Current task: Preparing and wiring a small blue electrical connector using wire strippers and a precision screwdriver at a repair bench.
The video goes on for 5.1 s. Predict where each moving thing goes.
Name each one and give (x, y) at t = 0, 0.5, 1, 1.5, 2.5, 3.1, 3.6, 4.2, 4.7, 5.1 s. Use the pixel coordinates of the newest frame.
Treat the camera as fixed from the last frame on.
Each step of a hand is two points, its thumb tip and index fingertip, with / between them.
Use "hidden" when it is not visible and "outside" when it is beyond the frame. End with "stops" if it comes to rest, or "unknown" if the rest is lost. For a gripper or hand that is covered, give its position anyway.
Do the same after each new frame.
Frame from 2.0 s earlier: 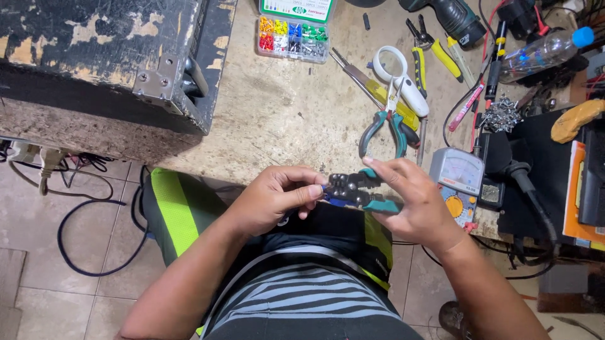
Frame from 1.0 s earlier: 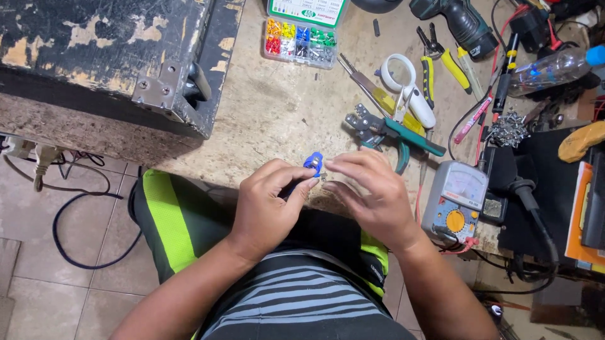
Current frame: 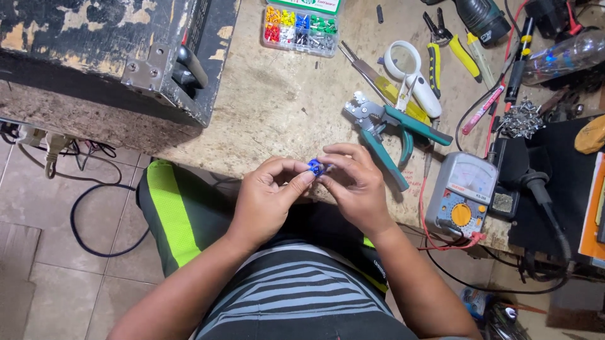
blue connector with cable: (315, 168) (301, 150) (302, 137) (295, 134) (294, 157) stops
left hand: (309, 173)/(308, 168) (293, 147)/(300, 145) (298, 137)/(291, 125) (293, 137)/(285, 121) (289, 152)/(283, 149) (292, 156)/(287, 149) (297, 165)/(285, 144) (294, 163)/(284, 144) (296, 165)/(288, 142) (298, 170)/(290, 137)
right hand: (314, 176)/(318, 156) (305, 157)/(304, 141) (313, 162)/(322, 148) (311, 148)/(310, 143) (304, 172)/(308, 175) (305, 175)/(313, 180) (308, 175)/(313, 178) (305, 172)/(309, 174) (305, 176)/(308, 173) (304, 180)/(303, 174)

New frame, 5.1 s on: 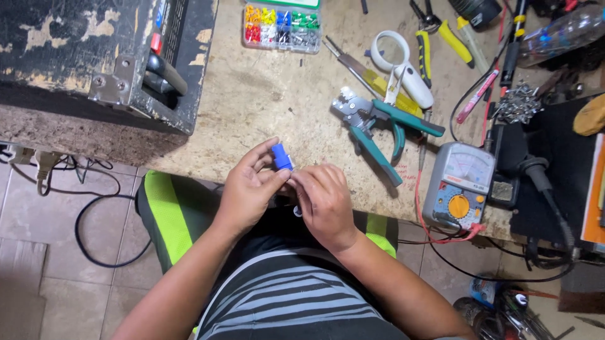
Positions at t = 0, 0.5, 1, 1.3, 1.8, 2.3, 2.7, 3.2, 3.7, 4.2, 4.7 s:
green-handled wire strippers: (369, 118) (381, 127) (447, 45) (436, 47) stops
blue connector with cable: (282, 158) (285, 165) (279, 158) (287, 132) (287, 132) (289, 133) (287, 134) stops
red and black screwdriver: (364, 82) (364, 82) (364, 82) (371, 90) (468, 126) (374, 181) (367, 181) (366, 183) stops
left hand: (286, 172)/(276, 139) (289, 180)/(279, 144) (295, 186)/(275, 133) (297, 160)/(280, 110) (299, 154)/(287, 113) (293, 152)/(288, 118) (292, 153)/(286, 120) (291, 152)/(285, 120) stops
right hand: (291, 184)/(290, 177) (374, 163)/(400, 122) (428, 88)/(461, 71) (407, 137)/(406, 117) (492, 145)/(498, 133) (405, 207)/(406, 191) (395, 205)/(396, 189) (395, 206)/(396, 191) (396, 208)/(394, 194) stops

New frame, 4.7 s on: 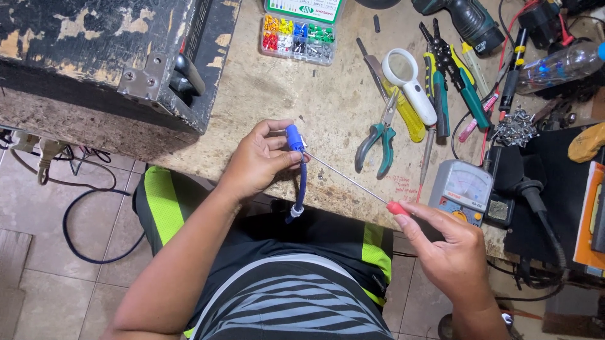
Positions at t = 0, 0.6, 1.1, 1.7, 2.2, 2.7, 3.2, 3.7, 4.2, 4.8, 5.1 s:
blue connector with cable: (294, 138) (295, 139) (295, 140) (295, 140) (292, 141) (289, 139) (281, 142) (277, 147) (279, 153) stops
red and black screwdriver: (374, 195) (373, 198) (374, 199) (373, 198) (372, 199) (377, 194) (344, 103) (313, 100) stops
left hand: (299, 157)/(292, 128) (299, 160)/(295, 126) (299, 162)/(294, 127) (298, 161)/(293, 126) (293, 150)/(292, 128) (296, 151)/(288, 128) (290, 149)/(277, 129) (280, 146)/(272, 130) (284, 151)/(274, 135) stops
right hand: (398, 219)/(398, 206) (406, 220)/(395, 208) (392, 223)/(391, 208) (394, 222)/(392, 202) (389, 219)/(391, 202) (395, 214)/(394, 200) (340, 135)/(345, 116) (287, 167)/(289, 160) (291, 168)/(292, 166) stops

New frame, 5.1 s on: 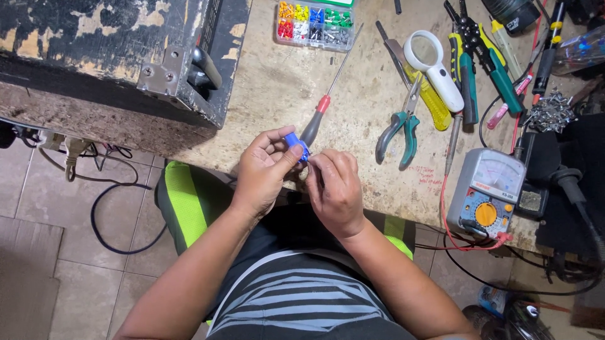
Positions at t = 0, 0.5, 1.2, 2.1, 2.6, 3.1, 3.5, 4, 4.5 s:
blue connector with cable: (297, 147) (299, 146) (297, 145) (297, 147) (302, 148) (287, 140) (295, 144) (281, 94) (291, 84)
red and black screwdriver: (330, 92) (330, 92) (330, 92) (330, 92) (330, 92) (330, 92) (330, 92) (333, 96) (358, 97)
left hand: (301, 145)/(293, 128) (305, 148)/(292, 126) (300, 145)/(289, 126) (294, 147)/(286, 130) (301, 147)/(295, 128) (292, 152)/(279, 120) (294, 159)/(286, 121) (275, 112)/(273, 76) (286, 98)/(286, 64)
right hand: (310, 164)/(310, 159) (313, 160)/(312, 155) (310, 160)/(308, 155) (309, 160)/(310, 161) (311, 162)/(311, 160) (303, 176)/(303, 157) (304, 177)/(307, 165) (313, 127)/(309, 110) (344, 132)/(358, 122)

